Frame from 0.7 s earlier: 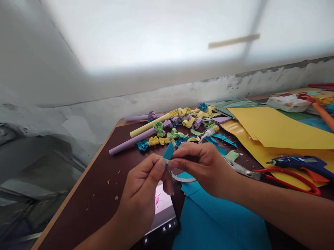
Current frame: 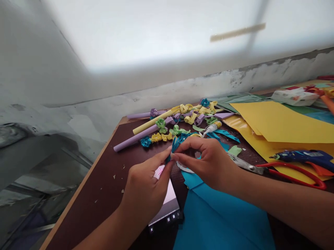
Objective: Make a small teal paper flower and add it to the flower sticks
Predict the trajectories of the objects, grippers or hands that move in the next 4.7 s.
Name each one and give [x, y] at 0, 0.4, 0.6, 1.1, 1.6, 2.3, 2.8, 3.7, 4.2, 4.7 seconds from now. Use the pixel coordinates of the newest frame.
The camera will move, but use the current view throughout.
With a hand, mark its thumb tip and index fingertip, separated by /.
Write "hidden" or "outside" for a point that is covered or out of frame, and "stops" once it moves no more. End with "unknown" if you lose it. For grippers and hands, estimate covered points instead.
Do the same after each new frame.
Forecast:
teal paper flower: [173, 151] [172, 147] [174, 146] [172, 150] [167, 153] [174, 145] [173, 155] [172, 178] [171, 161] [171, 158]
thin white tape roll: [185, 167] [190, 172] [192, 172] [184, 164] [209, 186] [217, 190] [214, 187] hidden hidden hidden
left hand: [175, 162]/[176, 147] [170, 156]/[174, 149] [173, 156]/[176, 148] [174, 157]/[176, 155] [168, 151]/[165, 147] [171, 155]/[171, 144] [177, 158]/[175, 147] [167, 176]/[177, 173] [169, 167]/[174, 151] [178, 160]/[176, 154]
right hand: [173, 156]/[174, 159] [170, 161]/[179, 147] [171, 157]/[177, 142] [174, 158]/[167, 155] [170, 158]/[169, 155] [172, 158]/[167, 157] [178, 158]/[177, 158] [188, 174]/[183, 173] [184, 165]/[180, 163] [182, 161]/[177, 160]

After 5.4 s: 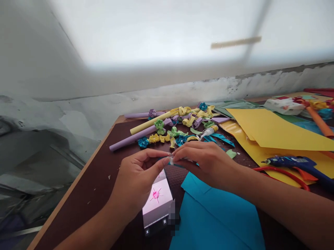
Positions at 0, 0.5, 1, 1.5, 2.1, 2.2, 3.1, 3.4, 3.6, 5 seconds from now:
teal paper flower: [171, 161] [172, 161] [174, 167] [177, 170] [180, 173] [178, 168] [191, 178] [173, 170] [173, 171] [177, 163]
thin white tape roll: hidden hidden hidden hidden [223, 183] [218, 183] hidden hidden hidden [194, 140]
left hand: [174, 157]/[170, 155] [176, 160]/[173, 158] [176, 167]/[175, 166] [176, 170]/[178, 170] [167, 172]/[173, 164] [173, 167]/[168, 152] [177, 194]/[195, 189] [174, 172]/[172, 163] [175, 174]/[178, 166] [170, 167]/[175, 169]
right hand: [178, 162]/[174, 163] [180, 160]/[178, 161] [180, 164]/[177, 164] [182, 165]/[179, 167] [181, 169]/[179, 169] [180, 165]/[179, 167] [189, 144]/[185, 147] [191, 142]/[181, 126] [189, 144]/[183, 142] [179, 165]/[179, 164]

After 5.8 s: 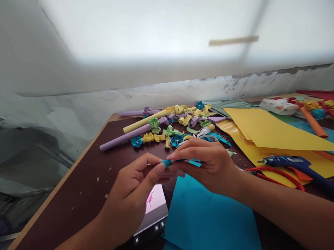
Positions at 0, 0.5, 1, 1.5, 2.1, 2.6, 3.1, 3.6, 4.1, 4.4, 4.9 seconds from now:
teal paper flower: [170, 162] [173, 161] [171, 161] [169, 164] [167, 160] [160, 164] [161, 162] [162, 168] [162, 166] [163, 168] [164, 182]
left hand: [169, 164]/[172, 170] [166, 166]/[169, 173] [165, 167]/[169, 171] [165, 169]/[171, 171] [162, 159]/[165, 167] [159, 167]/[165, 165] [159, 168]/[167, 162] [167, 165]/[169, 147] [167, 163]/[163, 152] [166, 163]/[156, 160] [167, 172]/[165, 168]
right hand: [175, 165]/[170, 161] [174, 168]/[171, 159] [171, 166]/[167, 158] [172, 166]/[166, 164] [175, 166]/[162, 160] [168, 164]/[168, 163] [169, 161]/[174, 158] [169, 173]/[162, 155] [164, 181]/[157, 150] [171, 167]/[165, 149] [172, 179]/[168, 176]

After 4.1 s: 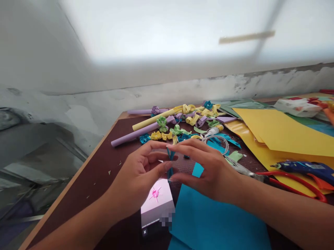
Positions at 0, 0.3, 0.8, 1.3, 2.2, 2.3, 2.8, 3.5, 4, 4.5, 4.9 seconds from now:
teal paper flower: [170, 163] [171, 165] [172, 179] [175, 184] [173, 164] [169, 159] [177, 158] [177, 167] [176, 170] [174, 169] [180, 157]
left hand: [175, 160]/[171, 149] [174, 161]/[165, 158] [176, 169]/[174, 165] [178, 176]/[175, 169] [173, 172]/[181, 170] [170, 166]/[177, 164] [162, 165]/[175, 158] [167, 170]/[177, 166] [168, 170]/[174, 171] [170, 170]/[176, 172] [169, 167]/[177, 156]
right hand: [172, 177]/[166, 147] [179, 165]/[173, 146] [180, 177]/[177, 173] [182, 181]/[181, 178] [178, 169]/[177, 173] [177, 170]/[173, 168] [186, 165]/[184, 158] [182, 171]/[177, 167] [182, 172]/[177, 167] [181, 176]/[173, 168] [185, 158]/[184, 155]

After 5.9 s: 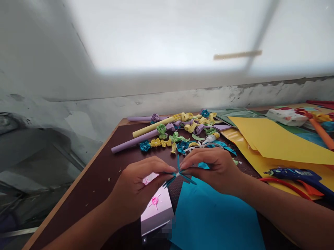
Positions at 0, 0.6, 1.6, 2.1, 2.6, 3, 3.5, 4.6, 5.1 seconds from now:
teal paper flower: [178, 174] [177, 186] [180, 160] [178, 166] [176, 169] [176, 172] [176, 170] [175, 169] [177, 174]
left hand: [169, 175]/[176, 173] [172, 183]/[175, 184] [161, 164]/[169, 163] [168, 177]/[175, 171] [164, 174]/[173, 176] [171, 176]/[181, 175] [167, 174]/[175, 174] [174, 173]/[174, 168] [180, 174]/[179, 165]
right hand: [184, 171]/[182, 171] [183, 184]/[178, 184] [188, 163]/[186, 162] [186, 168]/[184, 167] [184, 177]/[180, 168] [183, 178]/[176, 170] [180, 175]/[180, 169] [179, 183]/[177, 164] [184, 174]/[183, 178]

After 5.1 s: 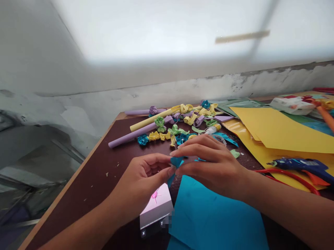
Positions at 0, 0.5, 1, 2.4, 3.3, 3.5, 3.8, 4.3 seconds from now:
teal paper flower: [175, 167] [168, 160] [166, 157] [161, 216] [153, 195] [168, 171] [164, 151] [169, 158]
glue bottle with yellow label: [212, 129] [212, 129] hidden [186, 176] [199, 165] [198, 158] [200, 154] [201, 145]
left hand: [178, 168]/[178, 159] [172, 161]/[166, 143] [168, 159]/[161, 141] [177, 179]/[176, 187] [161, 167]/[171, 167] [166, 161]/[167, 161] [165, 153]/[156, 155] [173, 160]/[172, 149]
right hand: [183, 168]/[181, 172] [173, 167]/[175, 161] [198, 139]/[193, 144] [186, 176]/[190, 175] [186, 179]/[184, 168] [189, 159]/[187, 153] [192, 165]/[197, 151] [201, 140]/[199, 141]

